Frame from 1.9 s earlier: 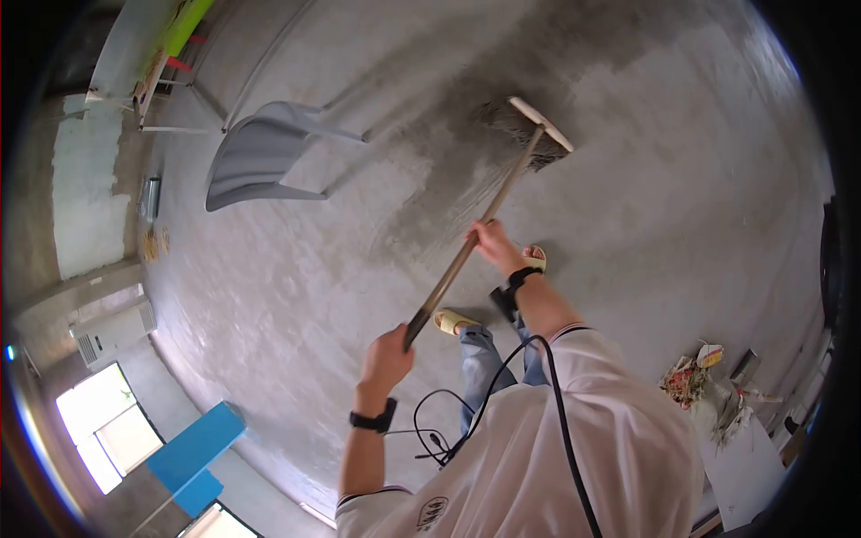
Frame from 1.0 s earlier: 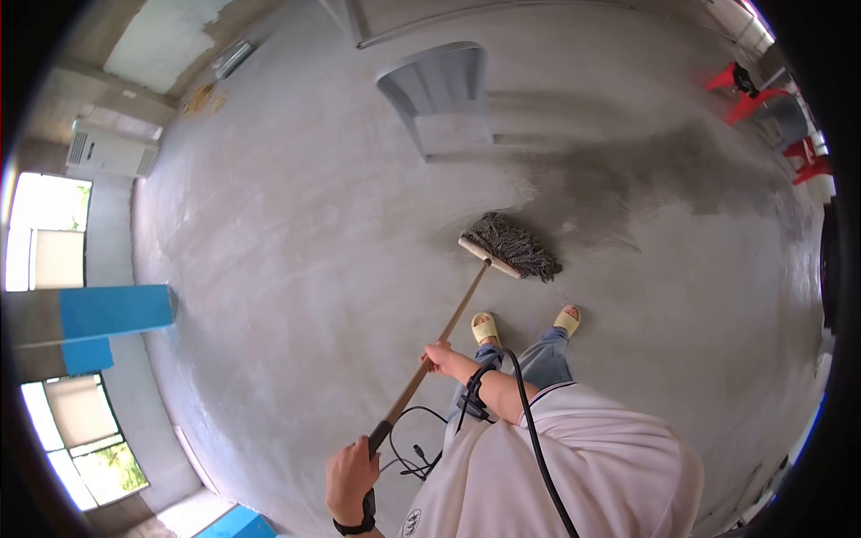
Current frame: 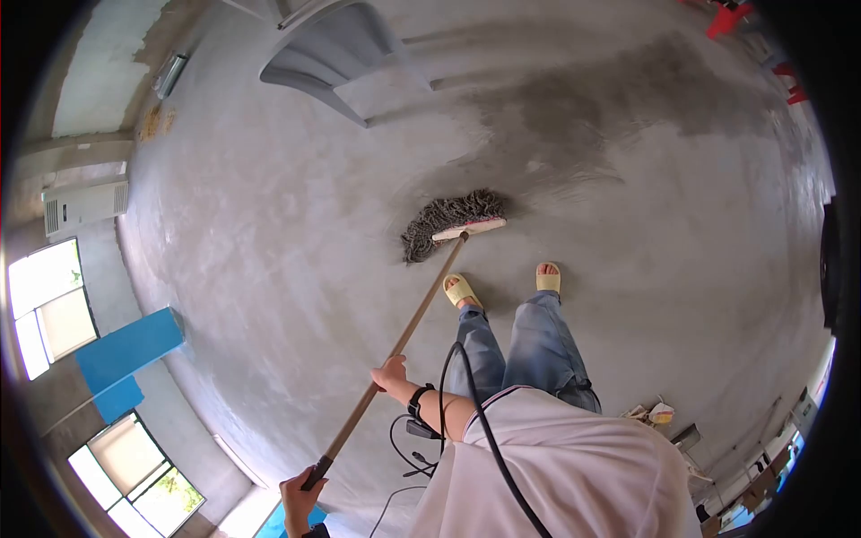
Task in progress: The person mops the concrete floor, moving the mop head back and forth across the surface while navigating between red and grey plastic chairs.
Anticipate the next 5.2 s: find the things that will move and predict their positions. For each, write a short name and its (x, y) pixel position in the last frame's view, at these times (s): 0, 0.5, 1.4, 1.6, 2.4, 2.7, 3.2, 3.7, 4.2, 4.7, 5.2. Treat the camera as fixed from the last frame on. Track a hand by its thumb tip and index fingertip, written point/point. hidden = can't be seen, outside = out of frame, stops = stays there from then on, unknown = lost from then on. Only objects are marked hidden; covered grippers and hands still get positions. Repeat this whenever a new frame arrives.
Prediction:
wooden-handled string mop: (410, 327) (499, 269) (614, 234) (596, 257) (499, 340) (584, 279) (671, 238) (656, 199) (734, 155) (781, 149) (800, 167)
left hand: (326, 482)/(311, 469) (385, 431)/(369, 413) (571, 324)/(560, 311) (525, 395)/(512, 389) (432, 490)/(419, 481) (513, 423)/(504, 413) (623, 358)/(618, 347) (612, 320)/(607, 304) (725, 191)/(717, 177) (773, 170)/(767, 162) (797, 195)/(793, 189)
right hand: (376, 373)/(401, 360) (447, 305)/(462, 300) (591, 226)/(594, 230) (567, 255)/(569, 260) (466, 373)/(480, 367) (538, 308)/(541, 309) (634, 271)/(634, 274) (624, 244)/(622, 249) (716, 169)/(713, 167) (778, 217)/(774, 217) (765, 180)/(751, 186)

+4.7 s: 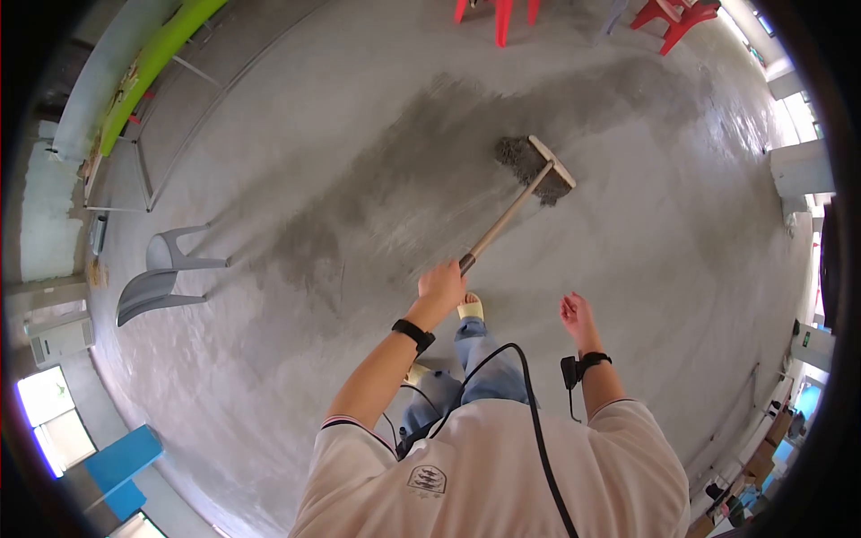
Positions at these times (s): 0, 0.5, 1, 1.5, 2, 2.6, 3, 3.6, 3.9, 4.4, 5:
wooden-handled string mop: (507, 217) (438, 300) (335, 416) (340, 416) (449, 306) (605, 184) (613, 168) (614, 150) (663, 131) (705, 114) (694, 139)
left hand: (464, 278)/(452, 270) (361, 388)/(350, 380) (297, 522)/(286, 516) (300, 531)/(291, 523) (381, 424)/(373, 411) (554, 244)/(540, 237) (583, 236)/(570, 230) (597, 197)/(590, 181) (658, 162)/(653, 151) (710, 127)/(705, 123) (711, 178)/(707, 173)
right hand: (569, 295)/(567, 293) (466, 292)/(457, 300) (337, 413)/(339, 418) (336, 426)/(336, 429) (439, 316)/(440, 315) (591, 232)/(577, 227) (584, 183)/(565, 198) (584, 172)/(581, 175) (641, 147)/(640, 149) (691, 124)/(690, 125) (673, 156)/(669, 169)

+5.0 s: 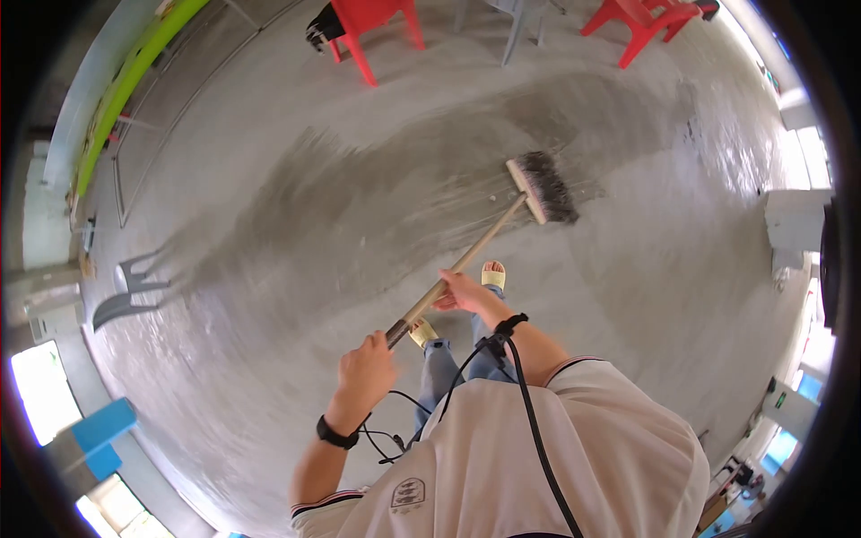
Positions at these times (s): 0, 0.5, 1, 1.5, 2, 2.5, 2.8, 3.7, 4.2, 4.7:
wooden-handled string mop: (474, 252) (331, 386) (347, 377) (473, 317) (633, 264) (661, 237) (659, 202) (723, 173) (740, 182) (737, 210)
left hand: (388, 355)/(378, 347) (302, 498)/(291, 495) (291, 498)/(282, 494) (368, 450)/(356, 442) (572, 325)/(567, 315) (616, 288)/(609, 279) (620, 250)/(612, 241) (713, 200)/(709, 195) (735, 210)/(729, 207) (743, 242)/(734, 241)
right hand: (441, 271)/(435, 287) (320, 405)/(320, 408) (319, 406)/(319, 408) (413, 347)/(413, 347) (598, 283)/(591, 274) (635, 267)/(620, 265) (618, 222)/(611, 222) (704, 185)/(703, 185) (730, 196)/(728, 196) (718, 206)/(716, 211)

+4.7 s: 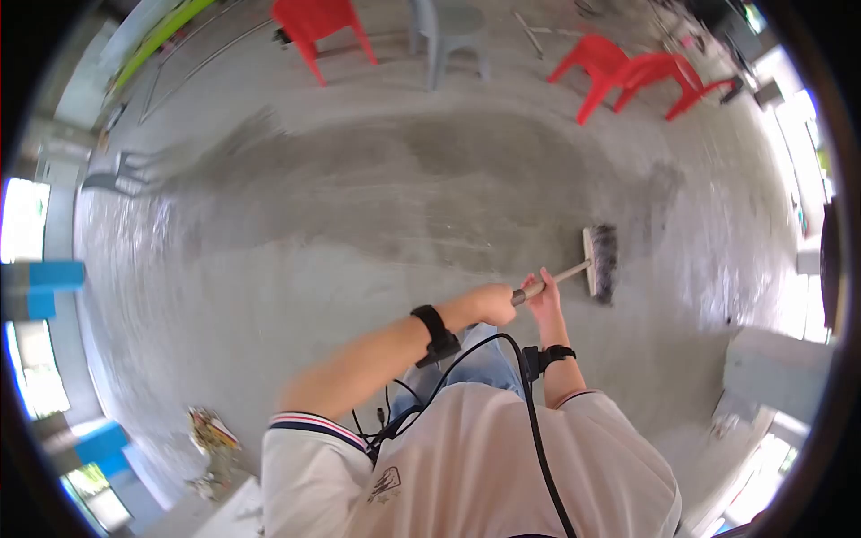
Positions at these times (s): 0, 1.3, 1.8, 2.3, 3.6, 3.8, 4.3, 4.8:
wooden-handled string mop: (558, 278) (326, 281) (321, 308) (260, 308) (250, 294) (239, 291) (189, 288) (133, 300)
left hand: (512, 316)/(498, 309) (129, 287)/(135, 278) (65, 379)/(65, 365) (151, 276)/(162, 271) (172, 316)/(172, 307) (161, 313)/(163, 305) (133, 314)/(135, 307) (97, 336)/(96, 331)
right hand: (542, 270)/(538, 276) (330, 285)/(326, 287) (322, 310)/(322, 309) (259, 297)/(259, 298) (265, 290)/(265, 291) (262, 288)/(261, 290) (206, 289)/(206, 290) (145, 306)/(145, 307)

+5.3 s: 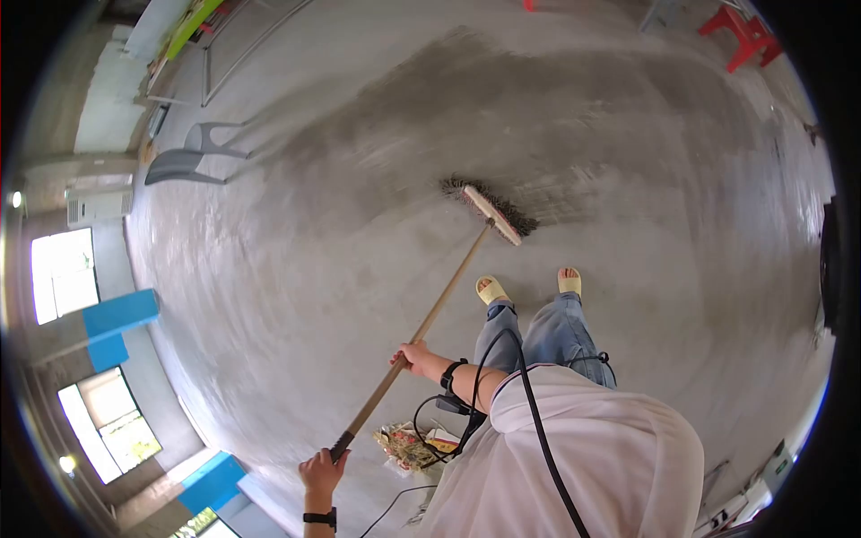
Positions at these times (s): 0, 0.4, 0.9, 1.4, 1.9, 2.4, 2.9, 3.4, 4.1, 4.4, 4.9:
wooden-handled string mop: (430, 316) (515, 235) (659, 206) (656, 220) (510, 270) (455, 257) (408, 232) (281, 268) (235, 333) (253, 315) (332, 255)
left hand: (347, 454)/(329, 460) (399, 322)/(377, 323) (619, 230)/(600, 227) (602, 257)/(585, 255) (447, 313)/(432, 319) (396, 298)/(389, 300) (337, 279)/(335, 276) (228, 307)/(228, 305) (194, 390)/(189, 389) (200, 368)/(196, 365) (261, 301)/(255, 300)
right hand: (399, 346)/(401, 346) (479, 245)/(478, 247) (632, 217)/(625, 214) (632, 233)/(636, 234) (500, 264)/(506, 262) (441, 259)/(445, 266) (428, 234)/(431, 235) (295, 270)/(297, 271) (231, 351)/(237, 350) (243, 329)/(255, 329) (322, 261)/(343, 259)

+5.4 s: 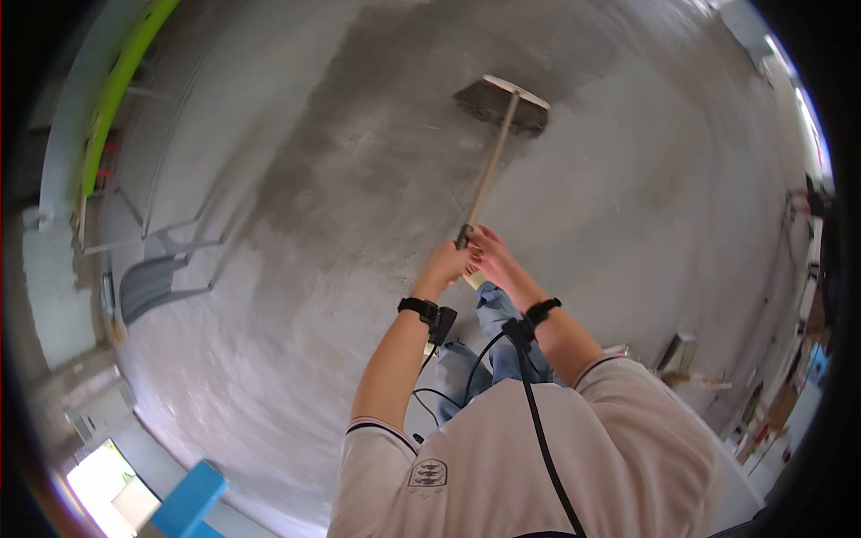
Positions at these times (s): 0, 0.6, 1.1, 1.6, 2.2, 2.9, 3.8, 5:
wooden-handled string mop: (491, 168) (395, 338) (358, 381) (309, 364) (262, 432) (278, 472) (271, 465) (290, 509)
left hand: (471, 246)/(465, 255) (367, 445)/(357, 441) (321, 458)/(321, 454) (282, 437)/(278, 426) (251, 489)/(248, 484) (277, 528)/(272, 521) (264, 496)/(261, 490) outside
right hand: (473, 236)/(474, 229) (394, 315)/(395, 317) (376, 338)/(379, 337) (335, 341)/(340, 339) (282, 415)/(284, 412) (289, 469)/(291, 468) (304, 452)/(305, 443) (299, 498)/(298, 498)

